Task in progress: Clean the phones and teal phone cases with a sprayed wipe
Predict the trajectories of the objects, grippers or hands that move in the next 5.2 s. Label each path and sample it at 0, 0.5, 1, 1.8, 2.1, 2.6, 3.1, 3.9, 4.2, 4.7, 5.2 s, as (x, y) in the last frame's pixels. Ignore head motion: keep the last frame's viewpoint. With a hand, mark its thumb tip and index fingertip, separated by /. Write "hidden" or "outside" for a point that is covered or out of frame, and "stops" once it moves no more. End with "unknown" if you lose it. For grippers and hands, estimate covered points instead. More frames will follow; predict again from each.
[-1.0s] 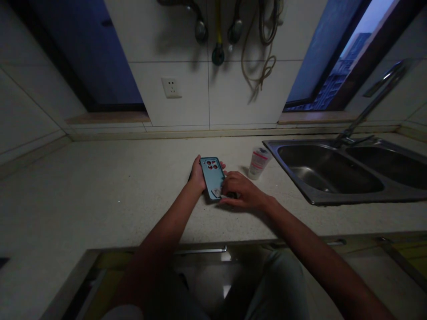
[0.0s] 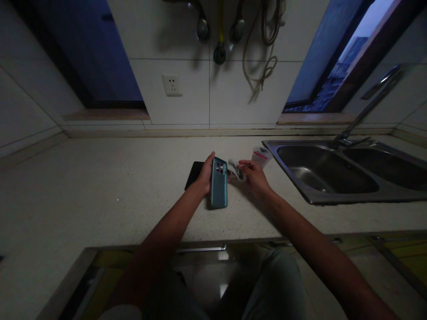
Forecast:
teal cartoon phone case: (219, 182) (226, 189) (230, 187) (230, 192) (230, 194) (221, 181) (219, 182) (224, 186) (221, 184) stops
small white wipe: (236, 170) (240, 170) (243, 168) (243, 170) (223, 168) (218, 188) (223, 187) (229, 175) (218, 186) (217, 204) (229, 176)
left hand: (215, 154)/(227, 163) (234, 165)/(230, 166) (225, 158)/(232, 164) (228, 167)/(237, 165) (220, 159)/(236, 164) (211, 155)/(227, 158) (209, 154)/(224, 155) (216, 156)/(229, 157) (212, 155)/(225, 156) stops
right hand: (237, 165)/(239, 163) (236, 165)/(238, 161) (231, 170)/(235, 162) (251, 161)/(245, 157) (222, 183)/(216, 176) (221, 202)/(220, 202) (222, 190)/(224, 190) (228, 178)/(226, 179) (220, 198)/(216, 195) (218, 213)/(220, 212) (228, 177)/(228, 180)

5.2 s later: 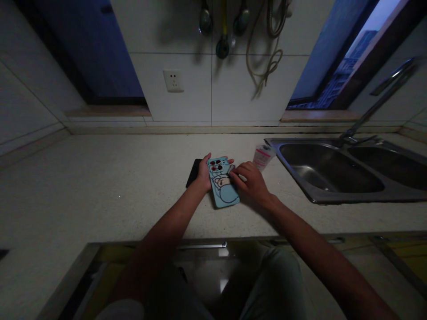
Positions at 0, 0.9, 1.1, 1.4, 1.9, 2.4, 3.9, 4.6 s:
teal cartoon phone case: (223, 181) (222, 182) (226, 183) (230, 186) (239, 194) (226, 181) stops
small white wipe: (231, 173) (218, 176) (228, 172) (231, 170) (237, 167) (218, 177) (229, 164) hidden
left hand: (213, 155)/(227, 154) (213, 155)/(226, 155) (215, 155)/(230, 156) (218, 154)/(232, 158) (226, 158)/(241, 167) (209, 154)/(230, 156) (212, 155)/(227, 155) (213, 157)/(223, 159)
right hand: (229, 175)/(230, 178) (222, 187)/(216, 179) (229, 175)/(226, 172) (232, 171)/(230, 171) (238, 167)/(233, 165) (222, 194)/(212, 192) (229, 177)/(222, 169) (225, 178)/(224, 162)

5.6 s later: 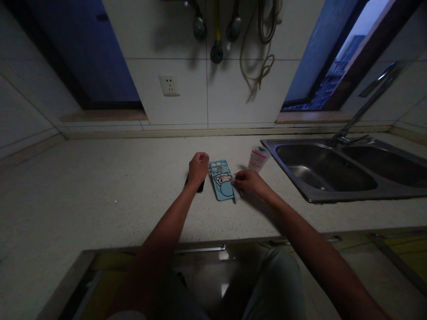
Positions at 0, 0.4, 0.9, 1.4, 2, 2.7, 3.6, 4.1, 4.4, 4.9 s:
white smartphone with black screen: (196, 180) (198, 177) (196, 174) (211, 173) (227, 178) (223, 178) (217, 177) (212, 172) (210, 170) (215, 171)
small white wipe: (236, 187) (236, 183) (235, 175) (233, 177) (238, 168) (239, 168) (214, 169) (215, 172) (214, 182) (217, 165)
left hand: (207, 155)/(209, 155) (210, 173)/(196, 166) (211, 166)/(204, 166) (202, 152)/(219, 161) (210, 158)/(233, 165) (211, 158)/(230, 164) (207, 158)/(223, 162) (200, 157)/(224, 161) (196, 157)/(222, 160) (203, 156)/(227, 157)
right hand: (233, 183)/(239, 187) (237, 180)/(240, 186) (237, 170)/(236, 173) (233, 169)/(233, 174) (239, 164)/(234, 159) (235, 166)/(239, 169) (214, 176)/(208, 167) (213, 197)/(205, 176) (216, 203)/(207, 195) (213, 184)/(210, 165)

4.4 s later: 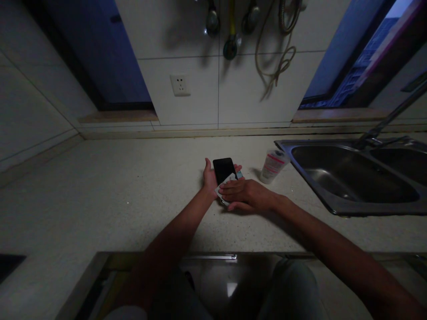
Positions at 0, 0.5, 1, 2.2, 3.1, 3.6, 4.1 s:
white smartphone with black screen: (225, 180) (231, 185) (223, 177) (228, 179) (232, 182) (224, 175) (232, 166)
small white wipe: (225, 188) (229, 170) (225, 178) (227, 170) (231, 165) (233, 174) (238, 166)
left hand: (206, 160)/(233, 163) (214, 159)/(240, 160) (205, 156)/(232, 159) (213, 156)/(236, 155) (217, 158)/(235, 160) (204, 155)/(225, 156) (221, 154)/(218, 154)
right hand: (228, 211)/(218, 202) (224, 189)/(222, 169) (218, 211)/(211, 191) (229, 187)/(223, 165) (236, 171)/(233, 156) (232, 177)/(233, 185) (236, 171)/(238, 179)

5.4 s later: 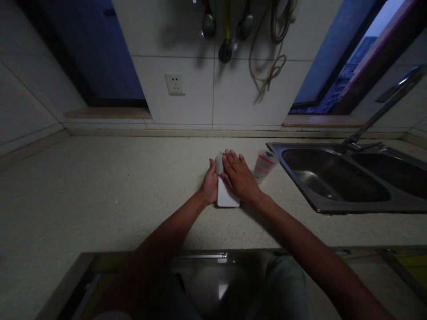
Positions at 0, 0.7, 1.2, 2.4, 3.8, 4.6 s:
small white wipe: (220, 163) (220, 177) (232, 161) (224, 195) (221, 174) (226, 171)
left hand: (213, 158)/(233, 157) (209, 156)/(234, 159) (215, 159)/(236, 161) (215, 161)/(241, 164) (210, 159)/(233, 160) (209, 158)/(232, 159)
right hand: (221, 175)/(219, 156) (223, 185)/(220, 184) (236, 166)/(231, 163) (227, 200)/(229, 200) (225, 180)/(220, 179) (230, 180)/(225, 179)

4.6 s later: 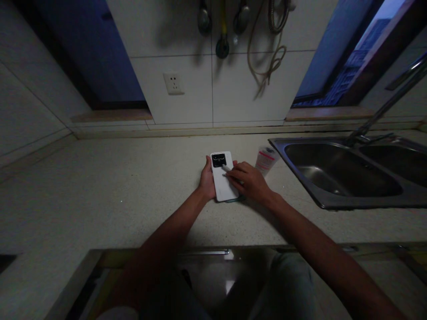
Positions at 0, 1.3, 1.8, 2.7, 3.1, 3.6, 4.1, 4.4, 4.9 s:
white smartphone with black screen: (224, 176) (221, 175) (222, 174) (223, 175) (226, 183) (228, 184) (221, 176) (221, 173) (207, 166)
small white wipe: (226, 169) (221, 203) (216, 180) (210, 196) (238, 154) (233, 163) (229, 164) (227, 169) (224, 182)
left hand: (209, 157)/(232, 157) (206, 156)/(229, 156) (206, 156)/(230, 156) (209, 155)/(233, 156) (220, 159)/(240, 166) (222, 160)/(241, 166) (208, 154)/(231, 156) (205, 154)/(228, 154) (188, 151)/(207, 146)
right hand: (230, 178)/(225, 177) (227, 207)/(224, 210) (221, 188)/(215, 187) (218, 204)/(211, 203) (242, 161)/(235, 155) (239, 166)/(231, 160) (237, 170)/(229, 163) (234, 173)/(226, 169) (229, 183)/(223, 182)

